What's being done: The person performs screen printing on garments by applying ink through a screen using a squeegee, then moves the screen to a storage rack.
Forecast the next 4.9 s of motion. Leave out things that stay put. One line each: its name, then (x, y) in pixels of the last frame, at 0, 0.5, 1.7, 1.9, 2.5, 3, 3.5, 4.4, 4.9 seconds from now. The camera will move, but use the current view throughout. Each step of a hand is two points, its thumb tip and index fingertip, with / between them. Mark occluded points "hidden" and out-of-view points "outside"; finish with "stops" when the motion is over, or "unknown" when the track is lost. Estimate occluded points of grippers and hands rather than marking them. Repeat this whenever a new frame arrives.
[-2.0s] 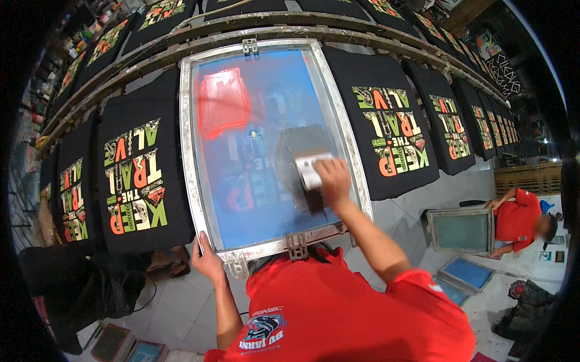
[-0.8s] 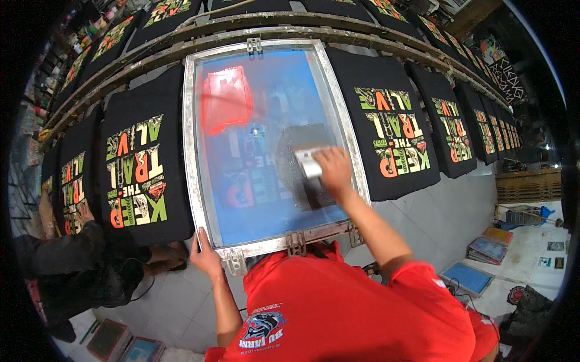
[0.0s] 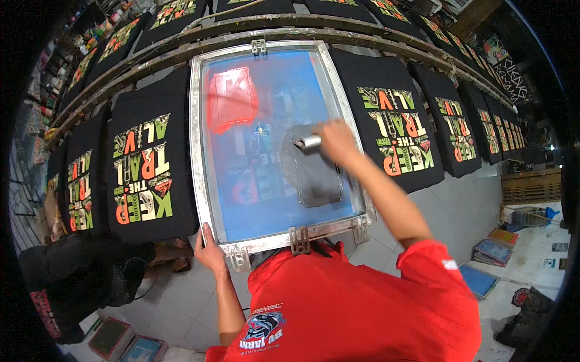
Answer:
metal-framed blue printing screen: (276, 148) (277, 146) (344, 194) (322, 200) (176, 224) (137, 200) (134, 172) (150, 173) (149, 174)
small metal-handled squeegee: (310, 143) (365, 135) (428, 205) (418, 200) (290, 212) (210, 175) (202, 150) (173, 151) (160, 202)
left hand: (206, 225)/(203, 226) (199, 225)/(196, 226) (253, 256)/(246, 251) (238, 266)/(231, 260) (146, 289)/(147, 286) (114, 263)/(117, 261) (105, 236)/(108, 235) (113, 237)/(117, 236) (114, 237)/(117, 237)
right hand: (323, 142)/(317, 136) (375, 122)/(368, 121) (445, 201)/(434, 193) (435, 198)/(424, 189) (306, 207)/(300, 194) (214, 166)/(219, 159) (206, 140)/(212, 138) (181, 150)/(178, 147) (164, 208)/(165, 201)

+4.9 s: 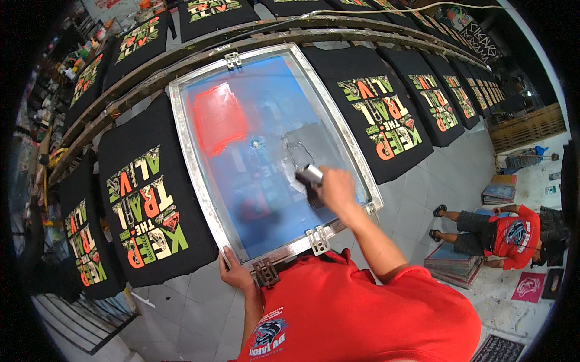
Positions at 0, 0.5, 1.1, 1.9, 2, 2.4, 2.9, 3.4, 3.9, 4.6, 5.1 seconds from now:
metal-framed blue printing screen: (267, 157) (267, 159) (266, 157) (271, 157) (271, 158) (270, 158) (269, 158) (270, 158) (284, 158) (276, 187) (209, 210)
small metal-handled squeegee: (312, 176) (297, 166) (303, 138) (320, 174) (317, 166) (298, 137) (332, 191) (307, 154) (353, 127) (353, 169) (286, 201)
left hand: (225, 248)/(220, 249) (225, 250)/(221, 250) (223, 249)/(219, 250) (224, 249)/(219, 250) (224, 249)/(219, 250) (222, 248)/(218, 250) (223, 250)/(218, 250) (222, 249)/(218, 250) (213, 255)/(208, 251) (186, 262)/(181, 253) (153, 276)/(152, 271)
right hand: (320, 180)/(321, 173) (311, 156)/(305, 157) (318, 135)/(311, 135) (329, 180)/(321, 171) (326, 172)/(318, 163) (313, 128)/(304, 127) (342, 195)/(336, 189) (319, 147)/(315, 144) (359, 114)/(351, 117) (366, 162)/(352, 160) (296, 193)/(291, 187)

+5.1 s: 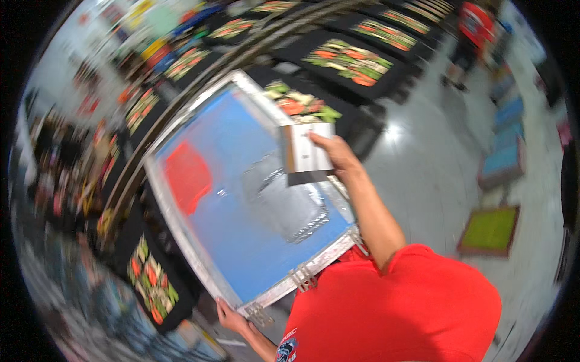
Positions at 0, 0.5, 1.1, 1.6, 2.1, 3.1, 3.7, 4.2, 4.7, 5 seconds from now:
metal-framed blue printing screen: (246, 195) (207, 216) (197, 208) (211, 209) (214, 210) (213, 210) (215, 209) (212, 207) (198, 209) (182, 243)
small metal-handled squeegee: (307, 149) (255, 159) (244, 151) (226, 165) (246, 216) (220, 189) (257, 228) (215, 174) (246, 156) (232, 185)
left hand: (218, 300)/(217, 298) (205, 308)/(209, 306) (195, 292)/(198, 292) (202, 290)/(205, 291) (201, 292)/(205, 294) (199, 290)/(203, 291) (201, 293)/(206, 294) (200, 291)/(203, 292) (189, 294)/(193, 295) (190, 323)/(194, 323)
right hand: (310, 134)/(306, 138) (256, 146)/(257, 150) (243, 138)/(244, 141) (231, 172)/(230, 160) (253, 217)/(249, 214) (225, 177)/(223, 179) (263, 229)/(257, 226) (221, 174)/(220, 167) (243, 141)/(246, 143) (228, 171)/(230, 172)

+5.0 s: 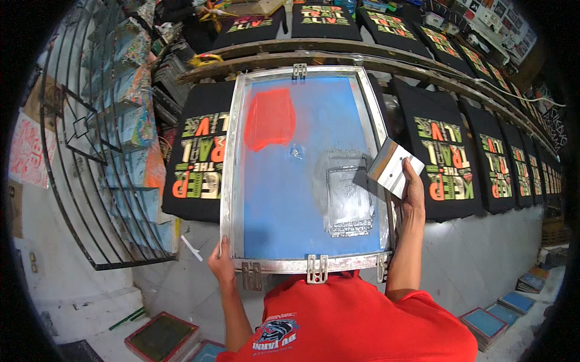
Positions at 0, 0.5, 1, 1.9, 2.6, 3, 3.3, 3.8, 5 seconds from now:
metal-framed blue printing screen: (306, 167) (213, 174) (205, 154) (219, 160) (222, 160) (223, 162) (220, 161) (221, 161) (208, 158)
small metal-handled squeegee: (393, 168) (290, 166) (277, 152) (232, 134) (232, 199) (232, 215) (232, 164) (233, 204) (280, 159)
left hand: (225, 238)/(224, 237) (159, 234)/(163, 235) (152, 208)/(156, 209) (159, 210)/(163, 211) stops
right hand: (407, 159)/(398, 157) (299, 155)/(299, 153) (286, 142)/(286, 142) (242, 135)/(240, 130) (234, 204)/(234, 200) (234, 218)/(232, 212) (243, 160)/(243, 158) (235, 210)/(234, 204) (286, 148)/(291, 153)

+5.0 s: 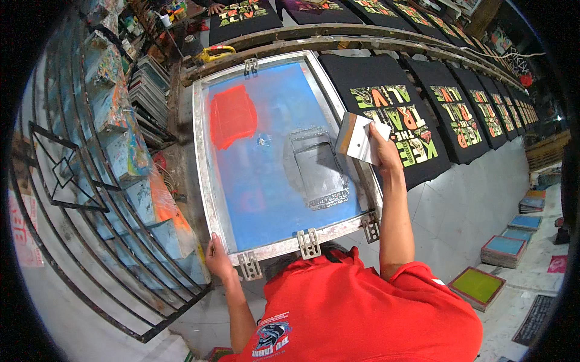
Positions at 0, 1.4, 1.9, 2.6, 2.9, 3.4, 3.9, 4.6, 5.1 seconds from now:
metal-framed blue printing screen: (277, 154) (204, 300) (188, 326) (158, 262) (154, 245) (165, 236) (164, 215) (155, 225) (116, 146)
small metal-handled squeegee: (361, 138) (283, 307) (255, 344) (212, 235) (204, 203) (207, 197) (220, 207) (237, 240) (215, 135)
left hand: (214, 236)/(217, 237) outside/(220, 356) outside (191, 359)/(196, 355) (184, 352)/(190, 351) (180, 345)/(188, 344) (164, 317)/(174, 316) (145, 297)/(159, 292) (92, 228)/(104, 225)
right hand: (371, 126)/(366, 131) (293, 312)/(274, 280) (260, 356)/(235, 323) (213, 243)/(197, 200) (202, 209)/(194, 178) (206, 202)/(204, 164) (220, 205)/(229, 167) (236, 238)/(248, 202) (226, 118)/(229, 114)

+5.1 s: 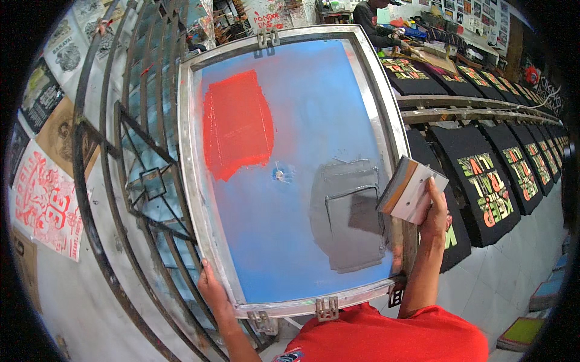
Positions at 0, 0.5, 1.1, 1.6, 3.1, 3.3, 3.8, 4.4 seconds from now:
metal-framed blue printing screen: (292, 176) (278, 119) (272, 87) (271, 74) (298, 40) (304, 37) (319, 39) (308, 35)
small metal-handled squeegee: (411, 190) (388, 142) (355, 119) (311, 86) (332, 42) (336, 40) (350, 42) (339, 40)
left hand: (202, 261)/(215, 260) (199, 185)/(209, 193) (219, 133)/(226, 144) (228, 113)/(232, 124) (272, 50)/(271, 56) (279, 48)/(277, 53) (296, 44)/(296, 49) (291, 39)/(293, 43)
right hand: (432, 177)/(421, 174) (407, 130)/(400, 131) (368, 101)/(375, 107) (315, 71)/(327, 75) (333, 36)/(337, 40) (337, 34)/(340, 38) (350, 36)/(354, 41) (341, 35)/(340, 37)

